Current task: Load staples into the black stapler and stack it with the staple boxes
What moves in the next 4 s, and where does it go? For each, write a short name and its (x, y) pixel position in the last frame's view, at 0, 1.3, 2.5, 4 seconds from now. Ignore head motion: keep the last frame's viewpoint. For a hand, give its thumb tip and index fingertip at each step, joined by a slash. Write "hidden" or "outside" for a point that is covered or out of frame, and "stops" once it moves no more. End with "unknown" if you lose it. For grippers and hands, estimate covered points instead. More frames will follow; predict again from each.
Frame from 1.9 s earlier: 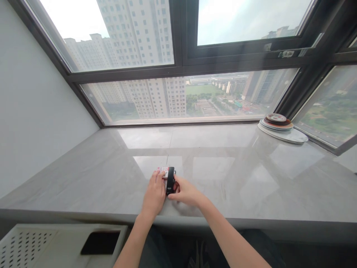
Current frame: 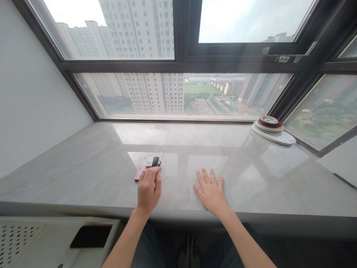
left hand: (160, 175)/(163, 169) (188, 186)/(188, 173) unknown

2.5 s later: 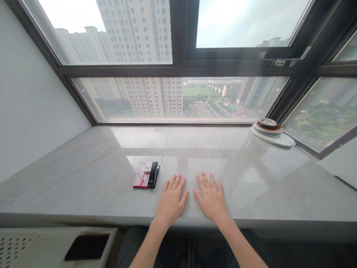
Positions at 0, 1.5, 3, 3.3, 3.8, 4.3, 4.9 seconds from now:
black stapler: (153, 175) (153, 175) (199, 171) stops
red and white staple box: (145, 180) (145, 180) (145, 180) (145, 180) (182, 192) (200, 190) (192, 190)

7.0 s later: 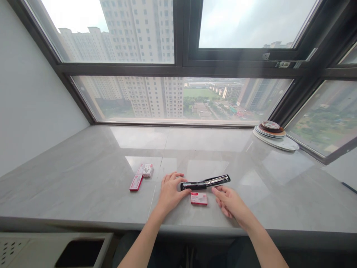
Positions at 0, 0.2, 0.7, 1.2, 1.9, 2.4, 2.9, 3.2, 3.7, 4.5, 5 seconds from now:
black stapler: (205, 184) (201, 183) (188, 184) (212, 183) (199, 188) stops
red and white staple box: (199, 199) (199, 199) (199, 199) (193, 197) (194, 210) (194, 210) (194, 210) (194, 210) (194, 210) (194, 210) hidden
red and white staple box: (136, 182) (136, 182) (136, 182) (136, 182) (136, 182) (164, 196) (192, 196) (192, 199) (192, 199) (192, 199) hidden
red and white staple box: (141, 170) (141, 170) (141, 170) (141, 170) (141, 170) (141, 170) (141, 170) (146, 178) (155, 195) (191, 193) (190, 195)
small white patterned staple box: (148, 170) (148, 170) (148, 170) (148, 170) (148, 170) (148, 170) (148, 170) (148, 170) (148, 170) (149, 169) (190, 180)
left hand: (189, 189)/(188, 183) (190, 190)/(189, 182) (189, 189)/(187, 183) (186, 205)/(202, 195) (163, 183)/(160, 175) (166, 205)/(166, 187) (197, 210)/(197, 191) (148, 167)/(153, 158) (155, 202)/(158, 187) (149, 165)/(150, 165) (186, 176)/(188, 176)
right hand: (212, 187)/(210, 189) (213, 176)/(210, 174) (192, 187)/(192, 184) (208, 178)/(209, 178) (199, 185)/(199, 181) (198, 185)/(199, 181) (199, 187)/(199, 184) (199, 187)/(199, 184) (199, 187)/(199, 184) (198, 205)/(205, 184) (195, 209)/(194, 189)

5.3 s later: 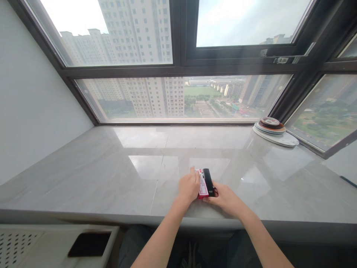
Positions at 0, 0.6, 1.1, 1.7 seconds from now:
black stapler: (209, 182) (255, 175) stops
red and white staple box: (203, 189) (252, 181) stops
small white patterned staple box: (200, 175) (243, 167) stops
right hand: (206, 200)/(202, 187) (255, 191)/(251, 184) (220, 189)/(217, 175) unknown

